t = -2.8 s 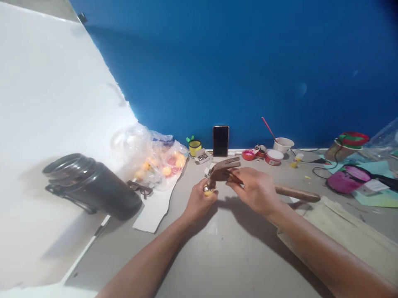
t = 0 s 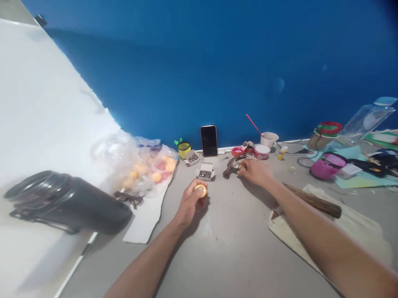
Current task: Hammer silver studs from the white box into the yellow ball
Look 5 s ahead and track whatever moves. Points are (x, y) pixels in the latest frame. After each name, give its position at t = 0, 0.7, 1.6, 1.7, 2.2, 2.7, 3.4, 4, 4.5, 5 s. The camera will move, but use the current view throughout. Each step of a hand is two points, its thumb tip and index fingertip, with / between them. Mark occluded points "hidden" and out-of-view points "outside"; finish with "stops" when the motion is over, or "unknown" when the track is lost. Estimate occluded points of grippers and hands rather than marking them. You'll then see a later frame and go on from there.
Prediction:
claw hammer with wooden handle: (283, 187) (279, 187) (276, 183) stops
left hand: (205, 187)/(206, 188) (210, 196)/(209, 187) (213, 194)/(213, 185) (213, 195)/(213, 186) (212, 194)/(211, 186) (215, 197)/(214, 185) (215, 195)/(210, 176) stops
right hand: (240, 171)/(242, 169) (240, 171)/(242, 171) (212, 190)/(208, 190) (212, 190)/(209, 191) (212, 191)/(211, 192) (211, 195)/(217, 193) (215, 197)/(207, 186) (210, 197)/(202, 192) (208, 199)/(200, 195) (208, 201)/(202, 197)

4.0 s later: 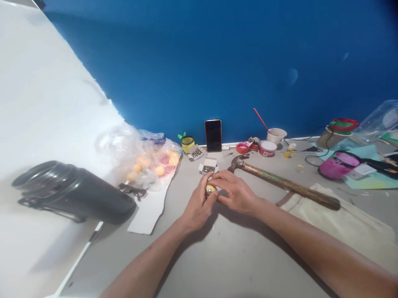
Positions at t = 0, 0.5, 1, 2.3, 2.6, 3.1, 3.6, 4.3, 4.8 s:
yellow studded ball: (210, 190) (209, 190) (210, 191) (212, 189) (196, 179) (191, 177) (192, 177) (205, 189) (207, 190)
left hand: (215, 190)/(213, 173) (217, 192)/(213, 171) (218, 192)/(212, 171) (211, 181)/(212, 171) (195, 172)/(198, 171) (191, 172)/(193, 170) (191, 170)/(194, 170) (216, 188)/(215, 189) (216, 188)/(216, 192)
right hand: (213, 193)/(205, 187) (211, 195)/(204, 190) (211, 196)/(205, 192) (211, 193)/(206, 180) (221, 166)/(218, 169) (206, 170)/(206, 170) (210, 168)/(209, 172) (215, 190)/(214, 192) (214, 192)/(215, 191)

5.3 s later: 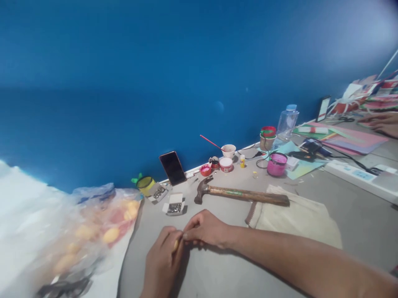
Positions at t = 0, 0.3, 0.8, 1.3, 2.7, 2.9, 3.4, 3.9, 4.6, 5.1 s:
yellow studded ball: (177, 243) (175, 244) (174, 242) (171, 242) (176, 236) (177, 235) (180, 237) (178, 240) (180, 247) (182, 248)
small silver stud: hidden hidden (186, 231) (187, 233) (186, 230) (186, 229) (186, 234) (185, 236) (184, 246) (184, 246)
left hand: (182, 238)/(184, 244) (184, 237)/(184, 241) (185, 242)/(185, 235) (176, 235)/(179, 231) (185, 241)/(181, 224) (187, 240)/(183, 226) (189, 242)/(185, 229) (188, 247)/(186, 230) (190, 244)/(184, 248) (192, 244)/(186, 249)
right hand: (182, 239)/(183, 240) (183, 238)/(187, 237) (184, 235)/(190, 229) (185, 233)/(190, 230) (183, 230)/(189, 227) (184, 232)/(189, 229) (185, 236)/(188, 235) (185, 238)/(188, 235) (185, 249)/(186, 245) (184, 251)/(186, 247)

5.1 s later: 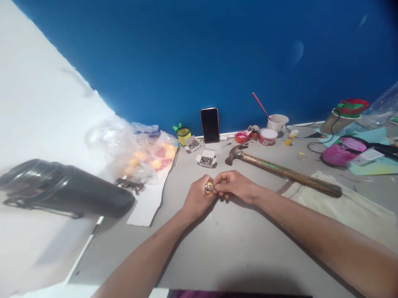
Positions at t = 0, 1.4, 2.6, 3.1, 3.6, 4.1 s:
yellow studded ball: (209, 188) (209, 189) (209, 189) (207, 186) (209, 183) (203, 178)
left hand: (219, 189)/(212, 190) (215, 191)/(211, 193) (217, 191)/(212, 192) (219, 188)/(213, 188) (210, 175)/(215, 176) (204, 172)/(207, 170)
right hand: (213, 190)/(214, 188) (212, 193)/(214, 191) (212, 192)/(215, 190) (213, 181)/(219, 183) (239, 159)/(241, 155) (244, 158)/(248, 156)

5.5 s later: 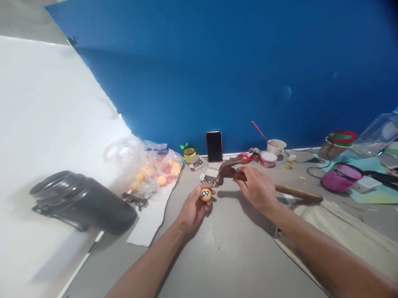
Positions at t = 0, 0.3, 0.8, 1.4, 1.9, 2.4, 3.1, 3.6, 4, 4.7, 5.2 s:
yellow studded ball: (206, 195) (205, 194) (209, 197) (209, 200) (214, 203) (215, 204) (215, 209) (216, 211) (217, 211) (216, 205) (217, 205)
claw hammer with wooden handle: (269, 185) (278, 192) stops
left hand: (206, 187)/(210, 189) (214, 196)/(212, 191) (217, 204)/(217, 195) (217, 202)/(217, 199) (214, 194)/(216, 187) (208, 189)/(217, 187) (215, 196)/(220, 189) (216, 198)/(221, 189) (215, 197)/(222, 190) (217, 200)/(219, 183) (218, 203)/(218, 183)
right hand: (237, 177)/(239, 176) (241, 180)/(243, 177) (244, 180)/(246, 178) (243, 180)/(246, 181) (214, 209)/(212, 194) (211, 211)/(209, 202) (214, 201)/(211, 210) (213, 202)/(212, 209) (214, 201)/(212, 210) (209, 215)/(207, 204) (209, 216)/(209, 208)

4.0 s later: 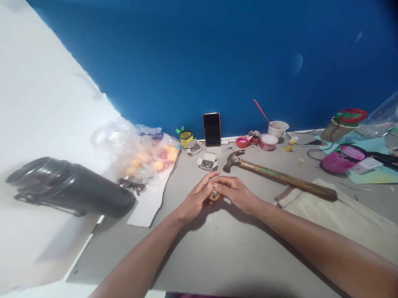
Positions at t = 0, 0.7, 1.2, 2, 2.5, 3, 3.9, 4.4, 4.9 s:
yellow studded ball: (214, 195) (213, 188) (214, 188) (215, 189) (217, 183) (214, 181) (214, 180) (217, 183) (218, 183)
left hand: (212, 181)/(220, 173) (214, 184)/(216, 167) (215, 186)/(215, 167) (214, 186)/(217, 170) (216, 181)/(216, 171) (209, 176)/(212, 170) (219, 184)/(216, 174) (221, 186)/(220, 175) (221, 188)/(221, 175)
right hand: (211, 185)/(210, 193) (206, 198)/(204, 187) (206, 200)/(206, 192) (207, 202)/(205, 187) (210, 192)/(211, 179) (214, 186)/(210, 175) (218, 177)/(217, 177) (218, 181)/(213, 178) (219, 183)/(213, 179)

